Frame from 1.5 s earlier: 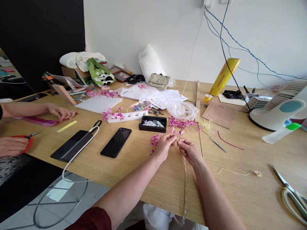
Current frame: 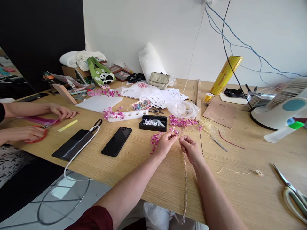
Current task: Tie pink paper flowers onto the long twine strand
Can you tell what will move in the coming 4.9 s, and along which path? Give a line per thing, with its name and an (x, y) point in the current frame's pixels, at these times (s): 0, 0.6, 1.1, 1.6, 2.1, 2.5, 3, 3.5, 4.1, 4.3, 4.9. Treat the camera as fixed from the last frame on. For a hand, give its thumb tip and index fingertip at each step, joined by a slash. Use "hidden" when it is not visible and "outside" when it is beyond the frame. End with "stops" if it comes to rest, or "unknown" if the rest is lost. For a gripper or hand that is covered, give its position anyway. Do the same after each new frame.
left hand: (179, 136)/(179, 138) (177, 138)/(179, 139) (176, 140)/(179, 141) (179, 139)/(180, 140) (177, 134)/(176, 137) (174, 131)/(173, 136) (179, 136)/(180, 141) (178, 135)/(178, 138) (175, 133)/(175, 134) (174, 132)/(173, 134) (173, 131)/(173, 133)
right hand: (180, 138)/(181, 141) (179, 138)/(181, 140) (178, 139)/(179, 140) (180, 138)/(181, 139) (180, 140)/(178, 141) (182, 137)/(180, 138) (180, 140)/(181, 143) (179, 138)/(181, 142) (178, 139)/(179, 142) (175, 141)/(176, 145) (178, 138)/(180, 140)

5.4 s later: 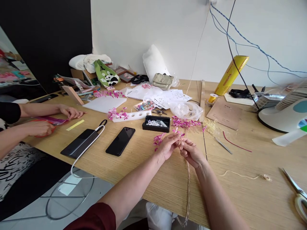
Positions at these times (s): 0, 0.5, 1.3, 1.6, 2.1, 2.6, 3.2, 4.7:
pink paper flower on a thin stem: (182, 135) (182, 136) (176, 131) (176, 132) (176, 132) (175, 131) (179, 141) (175, 131)
left hand: (180, 136)/(178, 141) (180, 136)/(180, 140) (176, 132)/(175, 135) (177, 133)/(178, 135) (184, 138)/(177, 123) (178, 133)/(178, 132) (181, 138)/(179, 142) (174, 129)/(174, 135)
right hand: (181, 143)/(180, 140) (183, 141)/(184, 143) (179, 143)/(178, 145) (184, 140)/(181, 144) (184, 140)/(182, 143) (185, 140)/(183, 142) (189, 138)/(188, 140) (180, 145)/(179, 148)

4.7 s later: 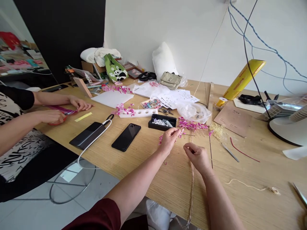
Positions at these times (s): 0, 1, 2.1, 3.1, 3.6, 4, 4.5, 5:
pink paper flower on a thin stem: (182, 132) (181, 134) (187, 135) (189, 135) (190, 135) (190, 135) (210, 135) (217, 135)
left hand: (181, 130)/(180, 136) (182, 131)/(181, 137) (184, 135)/(184, 134) (188, 138)/(188, 141) (188, 141)/(189, 141) (187, 137)/(187, 142) (186, 138)/(186, 142) (207, 137)/(201, 138)
right hand: (186, 148)/(184, 150) (188, 145)/(189, 148) (189, 144)/(189, 145) (191, 144)/(190, 145) (191, 142)/(191, 143) (188, 142)/(188, 144) (206, 138)/(206, 142) (220, 139)/(219, 141)

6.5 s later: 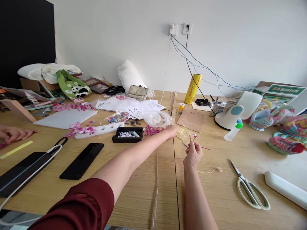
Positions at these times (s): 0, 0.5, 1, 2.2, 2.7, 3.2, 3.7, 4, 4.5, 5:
pink paper flower on a thin stem: (194, 137) (194, 137) (190, 136) (160, 139) (159, 143) (156, 143) (154, 142) (153, 143) (155, 144) (155, 145)
right hand: (192, 140)/(192, 144) (193, 140)/(192, 144) (188, 140)/(189, 144) (161, 145)/(162, 145) (161, 145)/(162, 143) (155, 149)/(155, 150) (155, 147)/(157, 151) (156, 148)/(158, 151) (157, 146)/(158, 145) (160, 147)/(162, 147)

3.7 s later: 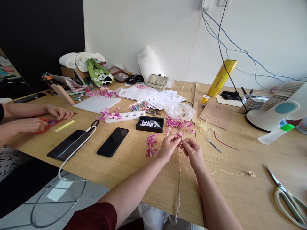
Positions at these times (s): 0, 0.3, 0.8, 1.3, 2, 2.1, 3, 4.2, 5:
pink paper flower on a thin stem: (180, 135) (179, 136) (181, 138) (181, 139) (181, 139) (183, 139) (184, 139) (190, 143) (186, 137)
left hand: (182, 139)/(182, 140) (182, 139)/(181, 140) (184, 142)/(183, 142) (184, 141)/(183, 141) (183, 142)/(184, 141) (184, 143)/(185, 142) (185, 144)/(184, 142) (182, 141)/(183, 140) (185, 144)/(186, 143)
right hand: (182, 141)/(183, 144) (181, 141)/(182, 144) (184, 140)/(183, 139) (187, 141)/(188, 142) (188, 140)/(189, 141) (188, 140)/(190, 141) (186, 141)/(188, 141) (188, 145)/(189, 148) (187, 141)/(189, 140)

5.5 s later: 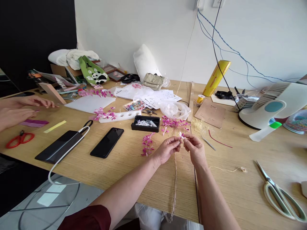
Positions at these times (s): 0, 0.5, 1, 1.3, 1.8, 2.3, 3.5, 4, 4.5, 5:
pink paper flower on a thin stem: (181, 135) (180, 137) (179, 137) (177, 138) (177, 138) (178, 138) (176, 136) (178, 136) (177, 137) (175, 136)
left hand: (180, 142)/(181, 141) (180, 141)/(180, 140) (179, 139)/(179, 141) (178, 140)/(179, 140) (178, 139)/(178, 136) (177, 138)/(176, 139) (177, 138)/(177, 140) (179, 140)/(178, 141) (177, 138)/(177, 140) (177, 139)/(175, 137)
right hand: (185, 139)/(184, 136) (181, 140)/(182, 140) (181, 139)/(182, 139) (178, 141)/(177, 139) (180, 139)/(180, 140) (180, 139)/(181, 140) (176, 140)/(176, 143) (177, 141)/(177, 144) (178, 140)/(180, 138) (181, 140)/(182, 138)

